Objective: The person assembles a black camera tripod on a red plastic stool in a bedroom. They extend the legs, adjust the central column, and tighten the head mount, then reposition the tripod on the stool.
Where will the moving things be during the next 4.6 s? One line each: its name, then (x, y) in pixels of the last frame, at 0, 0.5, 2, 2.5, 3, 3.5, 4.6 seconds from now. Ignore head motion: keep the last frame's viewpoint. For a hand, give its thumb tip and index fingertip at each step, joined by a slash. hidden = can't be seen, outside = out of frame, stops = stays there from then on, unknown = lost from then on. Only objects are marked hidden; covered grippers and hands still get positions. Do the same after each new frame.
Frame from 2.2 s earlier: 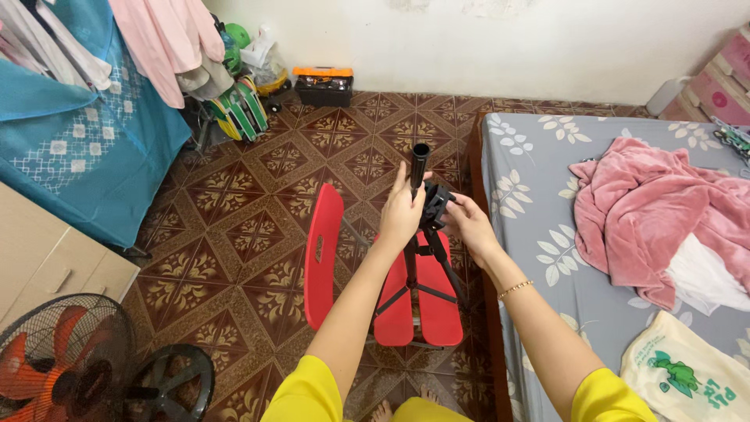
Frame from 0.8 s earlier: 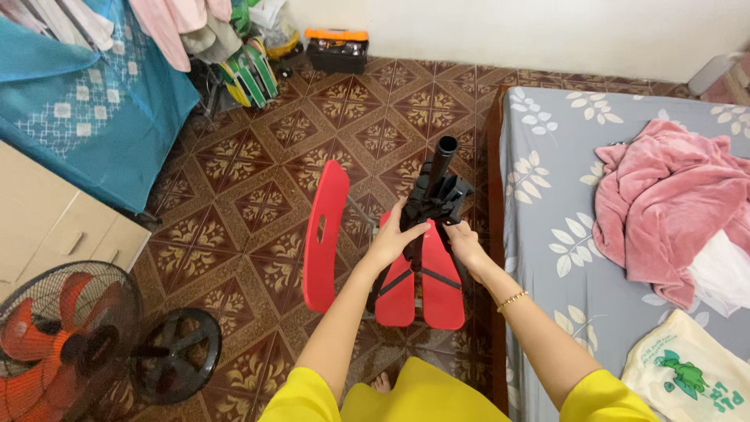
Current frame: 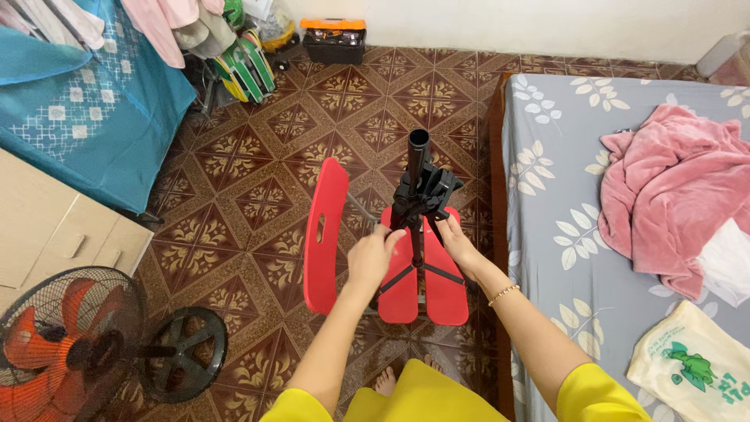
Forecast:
left hand: (402, 233)/(390, 239) (430, 248)/(417, 265) (397, 134)/(377, 131) (340, 183)/(353, 197) (376, 220)/(383, 227) (409, 186)/(389, 153) (396, 176)/(388, 141)
right hand: (440, 220)/(433, 214) (439, 222)/(434, 216) (437, 220)/(433, 217) (440, 221)/(434, 220) (442, 222)/(436, 220) (433, 218)/(431, 216) (433, 213)/(421, 201)

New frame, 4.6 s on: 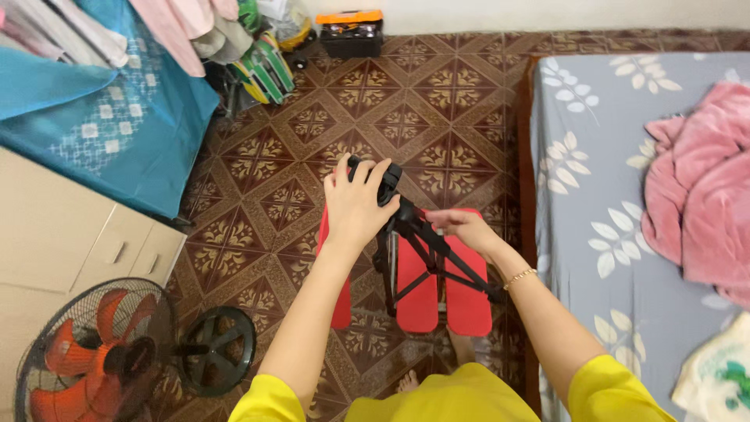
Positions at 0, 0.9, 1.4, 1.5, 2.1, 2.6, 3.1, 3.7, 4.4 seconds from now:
black camera tripod: (410, 227) (392, 208) (395, 203) (394, 203) (399, 203) (391, 206) (384, 213) (388, 217) (385, 209)
left hand: (396, 198)/(386, 161) (392, 183)/(379, 144) (387, 185)/(375, 144) (387, 184)/(374, 143) (390, 182)/(374, 135) (376, 229)/(370, 236) (378, 228)/(381, 233) (363, 228)/(364, 233) (349, 215)/(337, 217)
right hand: (443, 228)/(431, 214) (410, 201)/(403, 199) (393, 193)/(383, 179) (395, 193)/(385, 180) (415, 225)/(407, 211) (411, 224)/(402, 209) (450, 265)/(447, 255) (458, 273)/(461, 271) (438, 260)/(434, 235)

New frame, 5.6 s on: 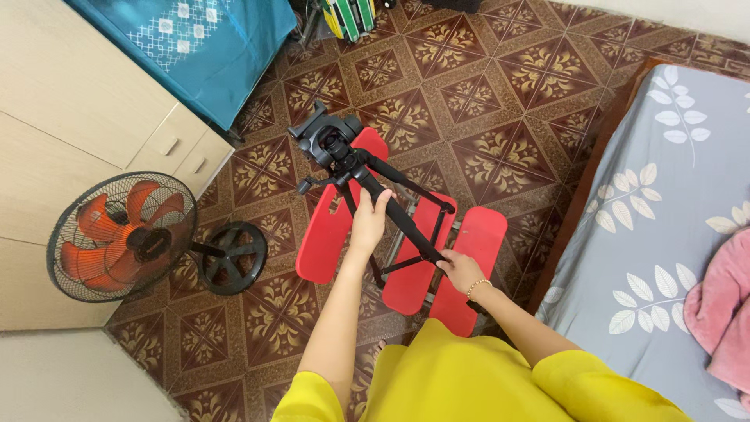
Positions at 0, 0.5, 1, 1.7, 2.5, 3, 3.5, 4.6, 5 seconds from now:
black camera tripod: (371, 191) (389, 195) (380, 233) (363, 230) (347, 224) (351, 222) (343, 212) (334, 216) (341, 219)
left hand: (386, 190)/(382, 191) (410, 208)/(396, 199) (401, 254)/(397, 244) (307, 188)/(329, 175) (386, 190)/(403, 203) (373, 195)/(396, 209) (368, 182)/(393, 202) (346, 195)/(379, 215) (352, 194)/(384, 213)
right hand: (441, 264)/(441, 259) (421, 206)/(427, 183) (348, 208)/(362, 155) (365, 209)/(404, 173) (357, 215)/(420, 225) (362, 222)/(397, 246) (358, 212)/(390, 236) (345, 238)/(366, 257) (351, 239)/(376, 261)

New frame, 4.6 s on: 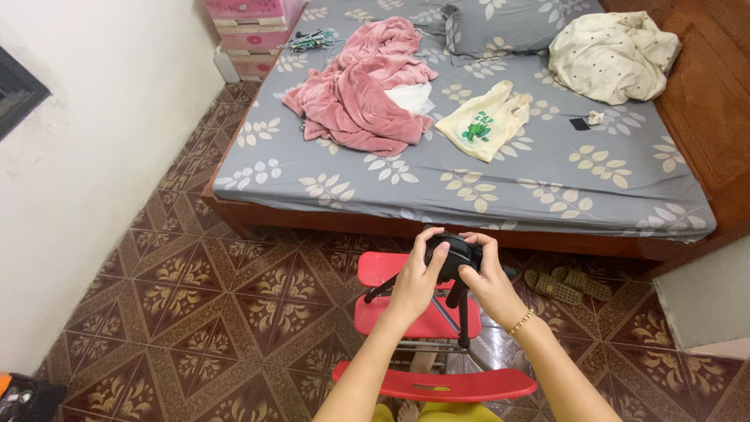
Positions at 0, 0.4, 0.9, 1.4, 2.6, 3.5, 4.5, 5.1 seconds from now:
black camera tripod: (452, 282) (451, 276) (447, 287) (460, 279) (456, 318) (436, 309) (432, 311) (421, 308)
left hand: (442, 246)/(438, 232) (440, 240)/(437, 226) (433, 237)/(430, 223) (446, 247)/(441, 231) (424, 288)/(420, 277) (442, 335)/(439, 328) (449, 344)/(440, 343) (438, 349)/(422, 351)
right hand: (463, 269)/(469, 243) (461, 263)/(467, 238) (457, 236)/(452, 234) (468, 235)/(466, 226) (473, 322)/(465, 294) (479, 302)/(480, 298) (473, 329)/(481, 330) (450, 291)/(451, 300)

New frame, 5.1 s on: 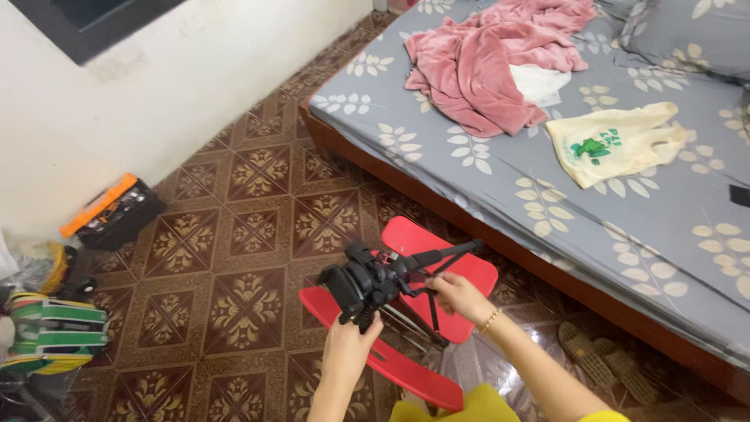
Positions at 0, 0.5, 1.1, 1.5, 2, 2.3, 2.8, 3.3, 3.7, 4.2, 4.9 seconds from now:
black camera tripod: (391, 278) (423, 263) (459, 235) (460, 238) (449, 243) (465, 241) (465, 249) (479, 218) (495, 200) (438, 236) (407, 248)
left hand: (378, 316)/(367, 310) (394, 307)/(377, 301) (439, 264)/(414, 262) (442, 264)/(417, 266) (438, 273)/(414, 277) (450, 274)/(423, 271) (453, 243)/(430, 235) (472, 180)/(465, 189) (433, 193)/(430, 205) (371, 241)/(387, 242) (376, 284)/(392, 271)
right hand: (430, 280)/(429, 289) (449, 277)/(441, 298) (474, 258)/(484, 273) (473, 272)/(483, 278) (470, 265)/(478, 274) (469, 264)/(481, 276) (448, 287)/(462, 291) (467, 282)/(474, 285) (481, 259)/(479, 256) (436, 251)/(435, 245) (431, 244)/(431, 240)

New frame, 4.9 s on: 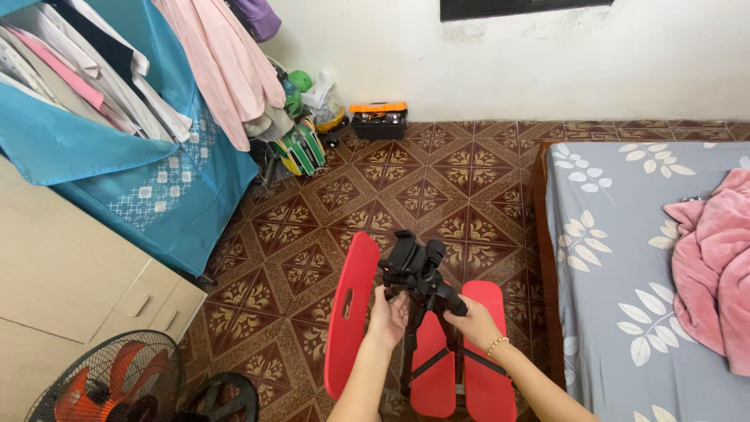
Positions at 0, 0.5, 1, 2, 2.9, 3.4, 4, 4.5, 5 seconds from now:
black camera tripod: (429, 295) (430, 300) (389, 281) (399, 267) (410, 272) (411, 284) (414, 289) (416, 290) (421, 312)
left hand: (383, 285)/(402, 293) (365, 270)/(356, 265) (360, 242)/(330, 236) (377, 251)/(346, 242) (406, 263)/(371, 248) (415, 295)/(384, 273) (423, 313)/(386, 284) (428, 322)/(400, 275) (406, 335)/(408, 315)
right hand: (445, 315)/(452, 315) (446, 320)/(450, 316) (421, 314)/(429, 299) (525, 113)/(423, 143) (424, 166)/(409, 154) (374, 249)/(370, 229) (380, 245)/(372, 231) (399, 248)/(401, 221) (422, 255)/(420, 269)

